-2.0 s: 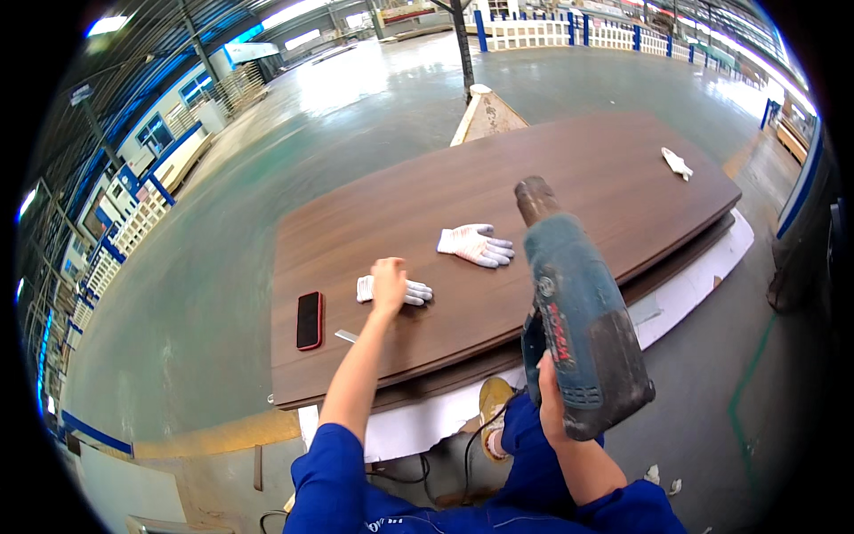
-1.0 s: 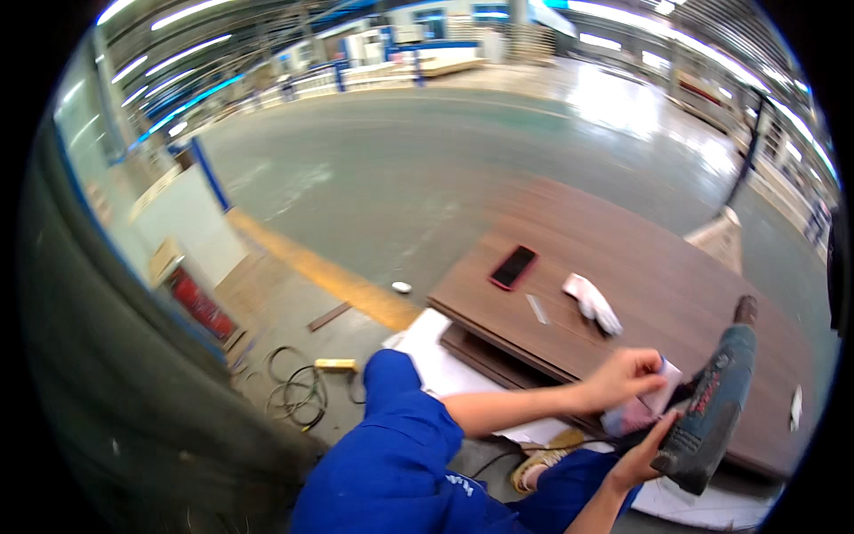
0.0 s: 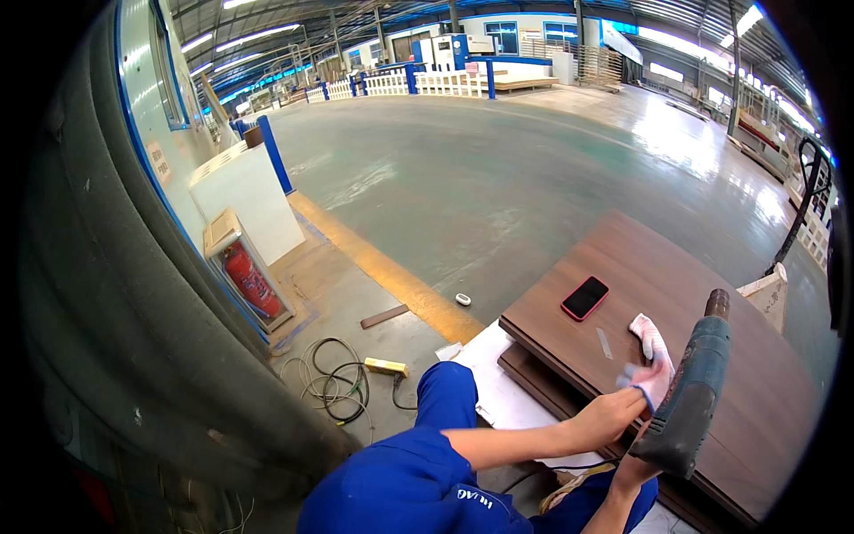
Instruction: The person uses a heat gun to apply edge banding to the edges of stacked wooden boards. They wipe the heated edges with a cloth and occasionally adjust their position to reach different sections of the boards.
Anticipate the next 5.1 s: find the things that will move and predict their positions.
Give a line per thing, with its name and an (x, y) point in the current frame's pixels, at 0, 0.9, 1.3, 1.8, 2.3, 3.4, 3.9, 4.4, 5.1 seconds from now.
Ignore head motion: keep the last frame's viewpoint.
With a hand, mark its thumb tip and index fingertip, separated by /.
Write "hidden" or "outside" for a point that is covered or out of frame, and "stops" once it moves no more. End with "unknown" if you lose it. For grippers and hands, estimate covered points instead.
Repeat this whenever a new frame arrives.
blue Bosch heat gun: (690, 390) (664, 379) (623, 382) (611, 384) (600, 384) outside outside outside hidden
white striped work glove: (647, 382) (740, 399) (792, 405) hidden hidden hidden hidden hidden hidden
left hand: (631, 421)/(643, 406) (666, 367)/(689, 368) (616, 375)/(637, 369) (654, 331)/(676, 323) (661, 310)/(681, 300) (515, 390)/(521, 393) outside outside (528, 421)/(530, 422)
right hand: (645, 421)/(660, 409) (642, 412)/(684, 398) (628, 417)/(654, 396) (615, 417)/(640, 397) (608, 417)/(630, 396) outside outside outside unknown

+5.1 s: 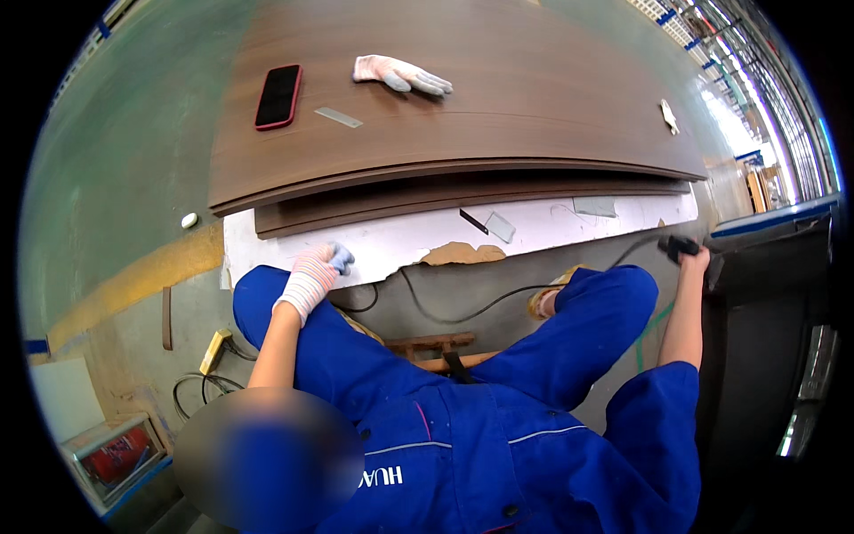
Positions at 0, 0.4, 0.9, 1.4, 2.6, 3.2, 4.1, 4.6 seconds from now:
blue Bosch heat gun: (681, 248) (637, 259) (664, 213) (662, 206) (668, 210) (681, 209) (591, 271) (542, 268)
white cloth: (669, 116) (669, 116) (669, 116) (669, 116) (669, 116) (567, 235) (564, 289) (529, 357)
left hand: (344, 263)/(347, 260) (370, 298)/(362, 296) (458, 305)/(449, 304) (526, 263)/(523, 262) (654, 135)/(653, 124) (553, 276)/(553, 270) (527, 275)/(534, 259) (511, 305)/(509, 268)
right hand: (699, 245)/(693, 238) (639, 247)/(634, 244) (659, 209)/(654, 211) (657, 198)/(653, 199) (661, 201)/(661, 207) (674, 203)/(671, 203) (549, 305)/(573, 278) (501, 329)/(521, 309)

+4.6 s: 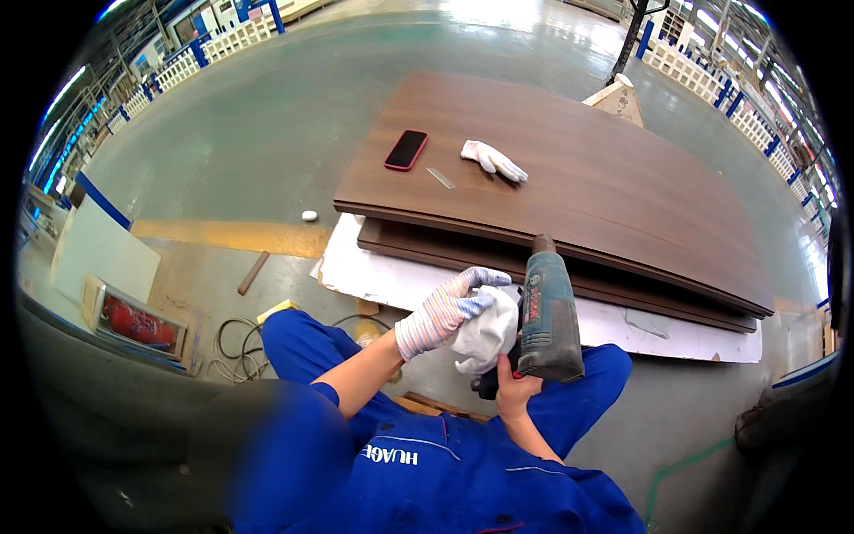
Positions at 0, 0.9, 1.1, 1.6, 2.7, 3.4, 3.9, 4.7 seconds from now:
blue Bosch heat gun: (547, 314) (509, 303) (524, 315) (494, 303) (460, 289) (459, 287) (422, 279) (376, 265)
white cloth: (486, 328) (435, 267) (435, 293) (432, 324) (401, 323) (385, 290) (320, 223) (286, 242)
left hand: (493, 301)/(505, 283) (443, 268)/(452, 253) (434, 265)/(440, 247) (436, 337)/(452, 274) (405, 322)/(416, 311) (411, 304)/(403, 288) (305, 199)/(314, 200) (323, 216)/(325, 207)
right hand: (499, 354)/(520, 342) (463, 328)/(478, 321) (476, 331)/(488, 325) (450, 343)/(461, 326) (431, 340)/(434, 319) (413, 330)/(423, 315) (407, 339)/(410, 322) (384, 305)/(377, 287)

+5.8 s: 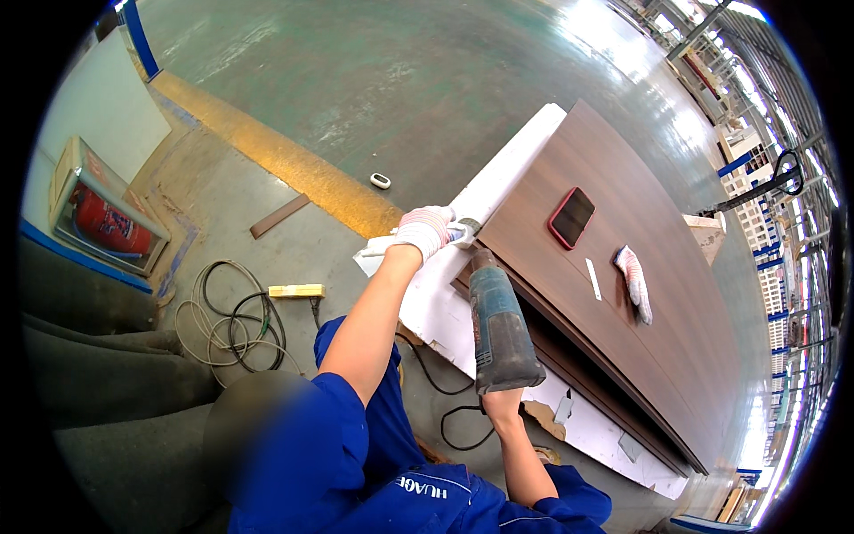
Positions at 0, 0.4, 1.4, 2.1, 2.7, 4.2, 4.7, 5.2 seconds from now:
blue Bosch heat gun: (499, 323) (502, 324) (538, 363) (503, 330) (512, 341) (524, 329) (568, 344) (560, 317)
white cloth: (378, 251) (380, 250) (417, 239) (376, 229) (422, 238) (429, 258) (499, 302) (483, 282)
left hand: (449, 233)/(446, 219) (443, 235)/(447, 218) (491, 242)/(476, 235) (442, 218)/(443, 200) (485, 250)/(491, 220) (448, 248)/(436, 237) (512, 276)/(501, 290) (488, 274)/(483, 272)
right hand: (480, 365)/(491, 336) (484, 362)/(495, 333) (511, 396)/(522, 388) (485, 374)/(490, 362) (492, 380)/(504, 362) (496, 367)/(500, 363) (538, 380)/(544, 363) (532, 358)/(534, 340)

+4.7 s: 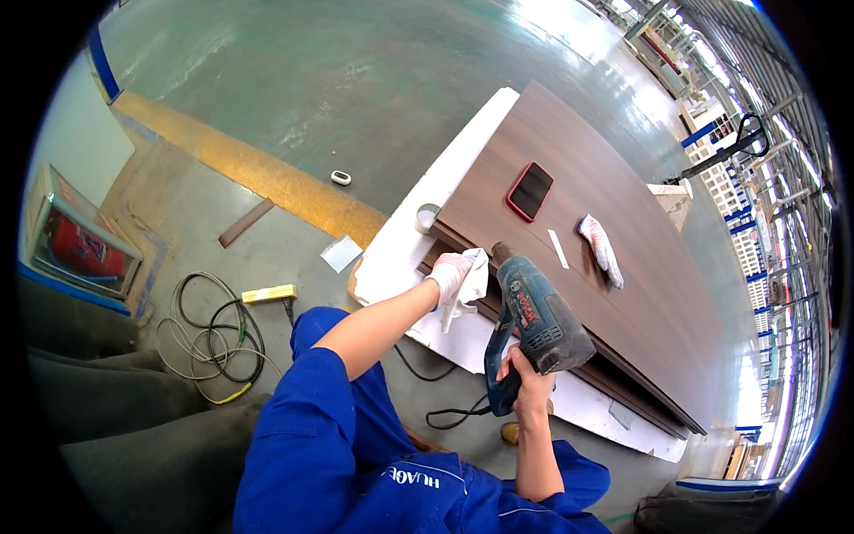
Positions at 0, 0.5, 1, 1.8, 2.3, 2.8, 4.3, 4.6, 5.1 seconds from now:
blue Bosch heat gun: (538, 311) (525, 285) (524, 314) (487, 283) (541, 308) (537, 308) (515, 343) (530, 361) (517, 370)
white cloth: (467, 282) (449, 264) (392, 247) (379, 229) (465, 276) (452, 260) (427, 220) (422, 206) (409, 187)
left hand: (477, 255)/(468, 270) (453, 256)/(447, 254) (396, 224)/(391, 229) (397, 217)/(383, 219) (472, 251)/(466, 260) (447, 238)/(441, 242) (433, 219)/(439, 214) (429, 215)/(435, 216) (435, 225)/(439, 211)
right hand: (512, 350)/(516, 333) (502, 328)/(503, 311) (499, 348)/(502, 346) (470, 321)/(472, 316) (514, 346)/(517, 328) (509, 348)/(512, 330) (489, 375)/(495, 367) (503, 391)/(510, 385) (495, 402)/(502, 393)

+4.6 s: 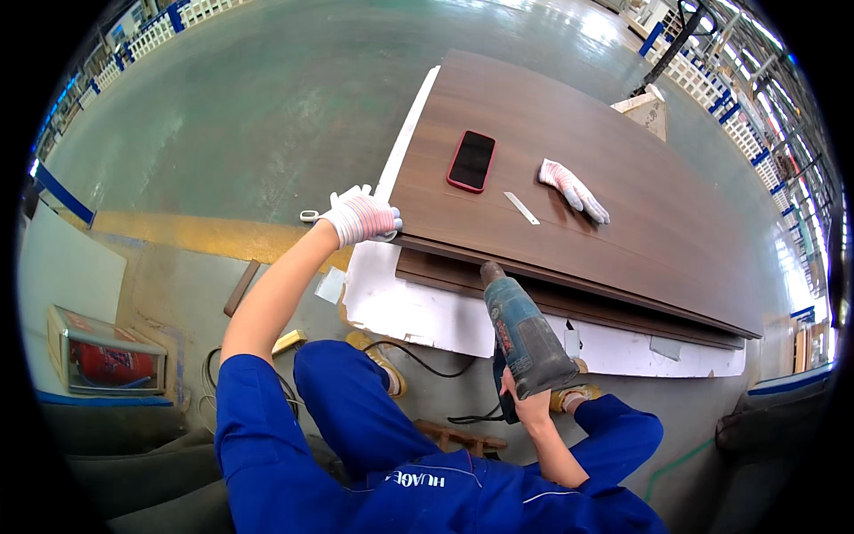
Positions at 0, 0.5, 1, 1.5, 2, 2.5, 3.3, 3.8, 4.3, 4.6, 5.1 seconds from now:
blue Bosch heat gun: (523, 334) (511, 347) (523, 356) (547, 355) (575, 358) (584, 360) (636, 360) (669, 361) (683, 359) (659, 353) (577, 339)
white cloth: (367, 220) (344, 209) (381, 228) (422, 235) (497, 254) (453, 246) (589, 281) (628, 287) (643, 290) (597, 281) (475, 255)
left hand: (377, 226)/(384, 225) (383, 233)/(382, 220) (395, 232)/(393, 223) (467, 252)/(469, 248) (537, 267)/(538, 265) (480, 255)/(483, 252) (602, 286)/(603, 283) (641, 296)/(639, 291) (654, 301)/(653, 291) (608, 288)/(607, 277) (493, 258)/(491, 246)
right hand: (504, 373)/(509, 365) (497, 386)/(501, 376) (507, 390)/(513, 373) (529, 384)/(537, 362) (555, 384)/(564, 361) (571, 389)/(574, 376) (622, 388)/(632, 375) (657, 379)/(665, 370) (668, 370)/(668, 372) (643, 373)/(644, 374) (566, 373)/(572, 352)

